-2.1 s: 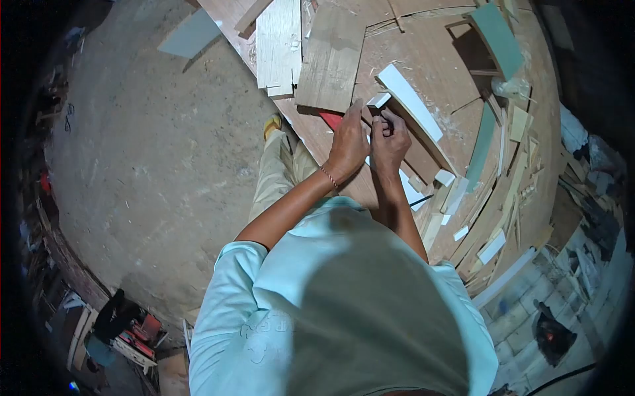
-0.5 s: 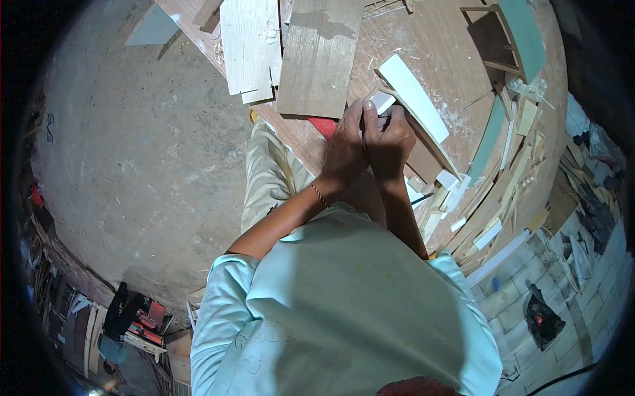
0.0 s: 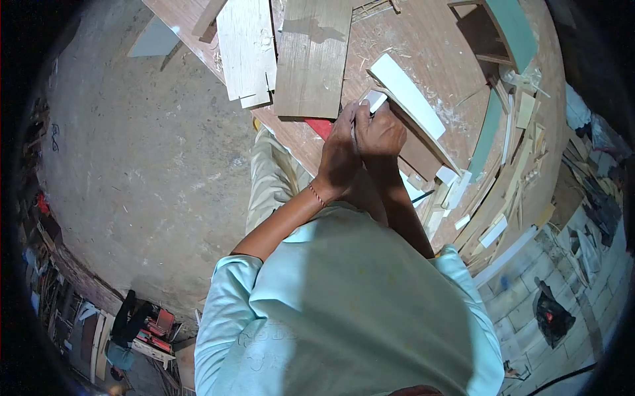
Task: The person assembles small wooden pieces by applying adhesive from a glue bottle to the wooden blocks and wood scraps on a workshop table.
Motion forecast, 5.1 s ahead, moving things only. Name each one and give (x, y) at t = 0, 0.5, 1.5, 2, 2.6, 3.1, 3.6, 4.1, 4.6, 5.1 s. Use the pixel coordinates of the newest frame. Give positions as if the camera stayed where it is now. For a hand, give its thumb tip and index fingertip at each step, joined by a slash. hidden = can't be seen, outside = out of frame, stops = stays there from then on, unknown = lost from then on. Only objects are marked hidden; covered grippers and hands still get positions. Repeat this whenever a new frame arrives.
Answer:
left hand: (365, 136)/(356, 104) (362, 134)/(355, 102) (342, 128)/(349, 82) (356, 116)/(355, 73) (365, 105)/(357, 65) (363, 109)/(353, 71) (363, 108)/(347, 74) (355, 114)/(346, 77) (346, 116)/(342, 81) (344, 124)/(349, 80)
right hand: (364, 102)/(375, 109) (363, 102)/(371, 114) (364, 102)/(372, 114) (365, 99)/(372, 113) (363, 103)/(372, 112) (362, 104)/(372, 112) (362, 103)/(372, 111) (362, 103)/(371, 111) (360, 108)/(373, 117) (370, 122)/(381, 112)

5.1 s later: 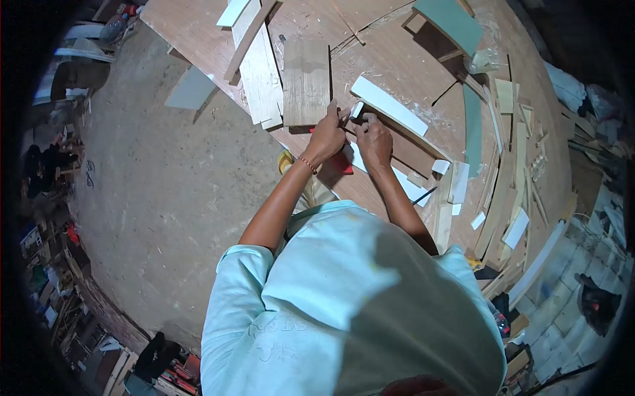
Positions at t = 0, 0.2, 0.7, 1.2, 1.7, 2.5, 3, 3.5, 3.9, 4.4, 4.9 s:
left hand: (337, 131)/(335, 99) (338, 130)/(333, 98) (341, 130)/(335, 103) (357, 115)/(352, 108) (357, 114)/(353, 110) (358, 109)/(350, 109) (355, 106)/(352, 106) (356, 106)/(355, 99) stops

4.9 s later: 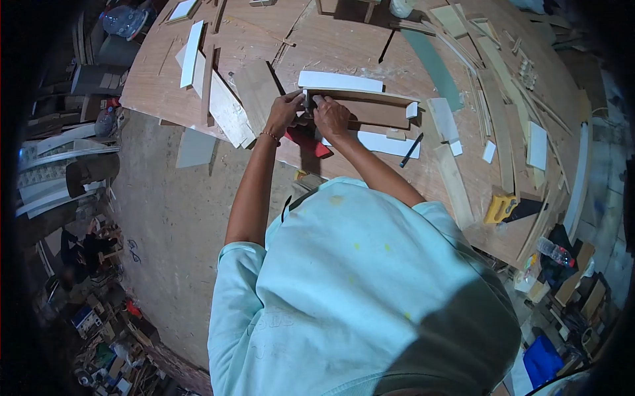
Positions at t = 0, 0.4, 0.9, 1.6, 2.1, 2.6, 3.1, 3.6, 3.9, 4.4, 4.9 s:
left hand: (302, 96)/(304, 93) (302, 95)/(303, 93) (302, 94)/(304, 92) (302, 94)/(304, 92) (303, 95)/(305, 92) (303, 94)/(304, 92) (304, 94)/(304, 97) (302, 90)/(297, 92) (346, 97)/(341, 92) (390, 121)/(394, 114) (408, 111)/(405, 113)
right hand: (316, 110)/(317, 101) (315, 110)/(316, 98) (316, 107)/(316, 101) (315, 109)/(316, 98) (316, 108)/(316, 100) (315, 110)/(315, 99) (317, 110)/(319, 100) (328, 114)/(328, 104) (351, 112)/(351, 105) (409, 126)/(413, 130) (412, 122)/(412, 122)

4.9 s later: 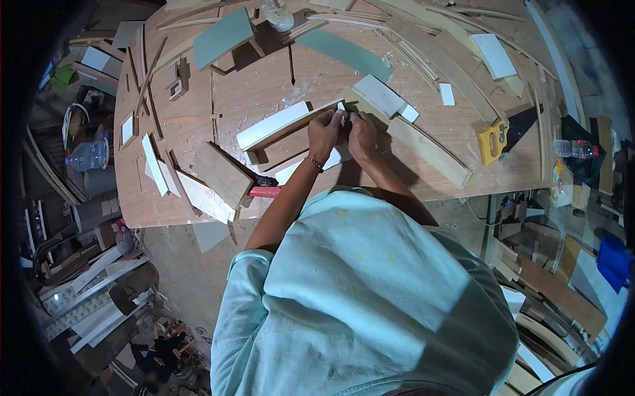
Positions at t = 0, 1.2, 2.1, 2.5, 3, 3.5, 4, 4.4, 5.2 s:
left hand: (338, 113)/(339, 115) (339, 113)/(339, 112) (334, 114)/(335, 114) (328, 112)/(329, 96) (332, 112)/(339, 103) (330, 115)/(339, 103) (330, 115)/(335, 105) (336, 117)/(335, 107) (347, 124)/(340, 105)

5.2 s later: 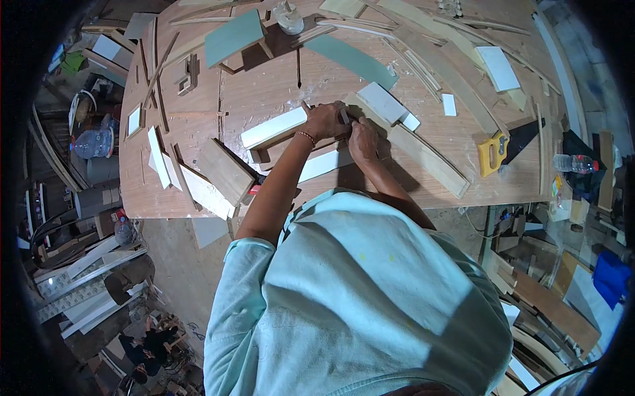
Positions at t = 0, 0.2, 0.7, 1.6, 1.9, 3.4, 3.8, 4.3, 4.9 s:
left hand: (349, 129)/(344, 110) (348, 128)/(342, 111) (348, 128)/(340, 111) (337, 141)/(331, 120) (282, 149)/(269, 134) (319, 88)/(296, 76) (291, 30)/(283, 18) (289, 27)/(282, 9) (290, 29)/(281, 15)
right hand: (354, 125)/(354, 124) (353, 125)/(354, 127) (354, 124)/(355, 126) (342, 135)/(346, 132) (303, 141)/(306, 134) (326, 83)/(326, 75) (299, 5)/(303, 2) (281, 4)/(289, 4) (286, 4)/(290, 5)

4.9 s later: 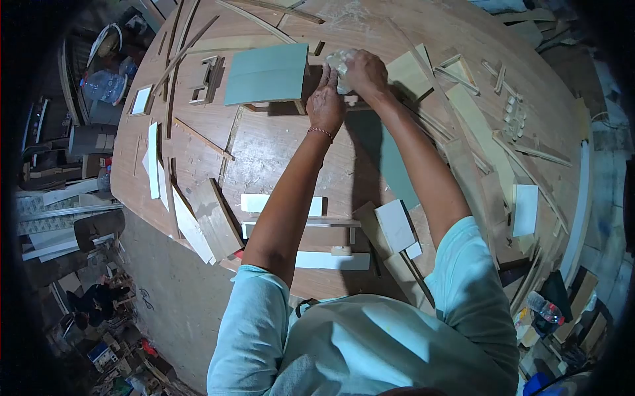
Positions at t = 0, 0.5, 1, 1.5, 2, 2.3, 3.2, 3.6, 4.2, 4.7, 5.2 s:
small white-faced wooden block: (352, 236) (352, 236) (352, 236) (353, 234) (335, 248) (335, 257) (338, 257) (336, 256) (337, 255) (341, 253) (343, 251)
glue-coated applicator stick: (344, 59) (368, 76) (357, 221) (379, 236) (373, 265) (362, 275) (363, 273) (352, 280) (358, 274) (370, 260) (386, 251)
left hand: (338, 95)/(334, 70) (333, 124)/(330, 112) (333, 259)/(324, 252) (360, 236)/(347, 233) (334, 255)/(328, 250) (337, 260)/(331, 256) (337, 262)/(332, 258) (338, 260)/(331, 257) (339, 258)/(333, 254) (340, 259)/(333, 255) (342, 256)/(335, 250)
right hand: (347, 60)/(351, 60) (393, 75)/(386, 83) (372, 228)/(368, 225) (390, 240)/(385, 234) (382, 264)/(381, 254) (370, 274)/(372, 263) (372, 274)/(374, 262) (363, 281)/(363, 270) (369, 275)/(369, 264) (378, 262)/(381, 252) (390, 258)/(392, 249)

